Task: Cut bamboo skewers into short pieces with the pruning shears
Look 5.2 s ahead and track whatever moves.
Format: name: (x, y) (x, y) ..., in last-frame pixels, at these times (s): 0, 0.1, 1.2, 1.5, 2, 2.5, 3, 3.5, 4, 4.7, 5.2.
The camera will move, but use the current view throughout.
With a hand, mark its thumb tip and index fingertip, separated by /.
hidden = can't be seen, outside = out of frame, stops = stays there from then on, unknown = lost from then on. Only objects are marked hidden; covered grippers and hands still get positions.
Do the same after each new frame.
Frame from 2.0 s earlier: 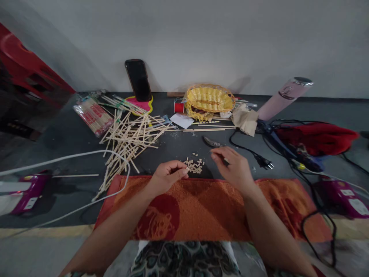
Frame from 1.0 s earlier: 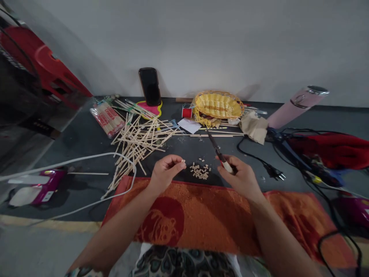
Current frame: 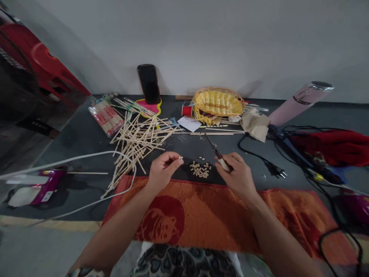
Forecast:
pruning shears with red and cream handles: (219, 156) (221, 155) (226, 155) (226, 156) (250, 152) (218, 161) (203, 164) stops
short bamboo piece: (181, 157) (182, 159) (203, 197) (201, 199) (196, 186) (182, 160) stops
left hand: (181, 160)/(180, 160) (181, 161)/(180, 160) (203, 200)/(203, 198) (202, 203)/(203, 201) (197, 189)/(198, 187) (182, 164)/(181, 161) stops
right hand: (218, 163)/(216, 161) (220, 161)/(216, 159) (223, 164)/(221, 161) (224, 166)/(222, 162) (251, 154)/(239, 151) (217, 171)/(213, 165) (212, 175)/(206, 169) (212, 173)/(206, 169) (212, 173)/(206, 169) (211, 175)/(206, 170) (212, 172)/(206, 168)

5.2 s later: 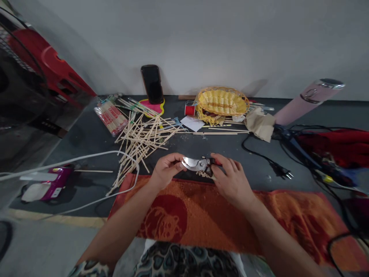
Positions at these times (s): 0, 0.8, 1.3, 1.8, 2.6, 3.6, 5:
pruning shears with red and cream handles: (206, 165) (205, 164) (205, 165) (206, 166) (213, 161) (225, 150) (219, 152)
short bamboo piece: (182, 161) (182, 162) (181, 162) (182, 162) (185, 162) (194, 167) hidden
left hand: (185, 164)/(185, 163) (184, 164)/(185, 162) (184, 164)/(185, 162) (185, 165)/(187, 162) (186, 165)/(184, 164) (193, 169)/(194, 167) (192, 161)/(191, 159)
right hand: (215, 172)/(209, 168) (213, 173)/(209, 168) (213, 173)/(209, 169) (215, 173)/(213, 172) (217, 171)/(213, 165) (225, 161)/(225, 156) (221, 164)/(220, 159)

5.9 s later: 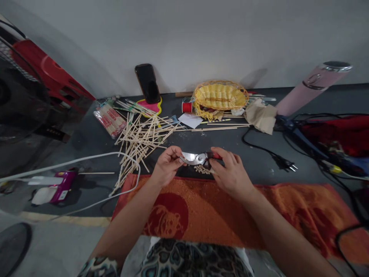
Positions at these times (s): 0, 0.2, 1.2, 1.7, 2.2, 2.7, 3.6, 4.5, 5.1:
pruning shears with red and cream handles: (205, 158) (205, 159) (229, 145) (229, 145) (234, 144) (231, 146) (230, 150) stops
short bamboo piece: (182, 158) (181, 158) (198, 163) hidden hidden hidden hidden hidden hidden
long bamboo skewer: (215, 129) (215, 129) (215, 129) (215, 129) (215, 129) (215, 129) (210, 128) (168, 127) (175, 121)
left hand: (185, 160)/(180, 155) (185, 161)/(180, 155) (194, 165)/(201, 164) (211, 182)/(218, 163) (186, 153)/(188, 141) (175, 158)/(178, 152) (199, 132)/(198, 132) (166, 149)/(168, 144) (165, 149)/(168, 143)
right hand: (214, 167)/(209, 162) (214, 166)/(209, 163) (229, 156)/(230, 151) (230, 156)/(230, 151) (231, 154)/(234, 149) (237, 148)/(235, 151) (235, 151)/(230, 150) (206, 136)/(204, 133) (211, 125)/(210, 126)

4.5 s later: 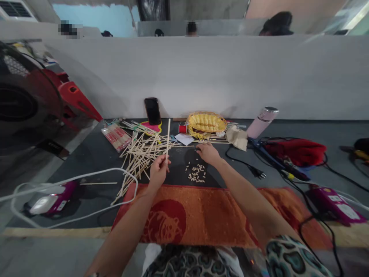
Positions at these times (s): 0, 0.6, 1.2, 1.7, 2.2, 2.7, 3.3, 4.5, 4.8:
long bamboo skewer: (168, 143) (173, 139) (175, 138) (182, 151) (184, 162) (178, 166) (165, 178) (169, 177) (169, 177)
left hand: (167, 159)/(168, 156) (166, 159)/(169, 155) (166, 160)/(169, 156) (168, 163)/(171, 159) (168, 165)/(175, 162) (174, 165)/(176, 164) (178, 173)/(187, 169) (185, 176)/(191, 174) (184, 175)/(191, 173)
right hand: (198, 151)/(197, 149) (201, 143)/(201, 143) (195, 149)/(195, 143) (207, 151)/(206, 145) (208, 157)/(206, 158) (199, 166)/(197, 166) (209, 166)/(205, 166) (206, 178)/(202, 177) (206, 179)/(203, 180)

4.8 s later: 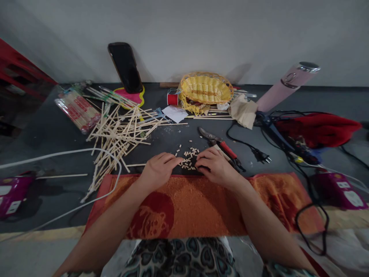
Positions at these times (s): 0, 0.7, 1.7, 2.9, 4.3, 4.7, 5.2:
long bamboo skewer: (156, 163) (156, 167) (153, 166) (151, 164) (156, 169) (160, 172) (160, 174)
short bamboo piece: hidden hidden hidden hidden (186, 165) (187, 170) (186, 174)
left hand: (173, 163)/(182, 160) (179, 166)/(184, 164) (177, 164)/(179, 162) (175, 161)/(175, 159) (178, 168)/(184, 164) (181, 171)/(186, 170) (182, 175)/(184, 176)
right hand: (200, 167)/(196, 168) (190, 166)/(189, 164) (200, 159)/(196, 158) (195, 160)/(189, 158) (193, 165)/(188, 166) (190, 172)/(187, 171) (188, 176)/(185, 176)

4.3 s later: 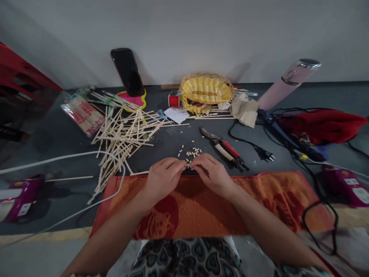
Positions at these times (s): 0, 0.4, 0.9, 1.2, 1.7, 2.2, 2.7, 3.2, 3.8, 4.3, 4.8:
short bamboo piece: (189, 165) (190, 169) (189, 174) (189, 172) stops
left hand: (182, 168)/(187, 164) (184, 171)/(189, 170) (186, 174)/(187, 176) (186, 172)/(187, 173) (184, 171)/(185, 171) stops
right hand: (196, 165)/(192, 166) (193, 172)/(191, 171) (191, 175)/(189, 176) (193, 173)/(189, 173) (191, 171)/(190, 172) stops

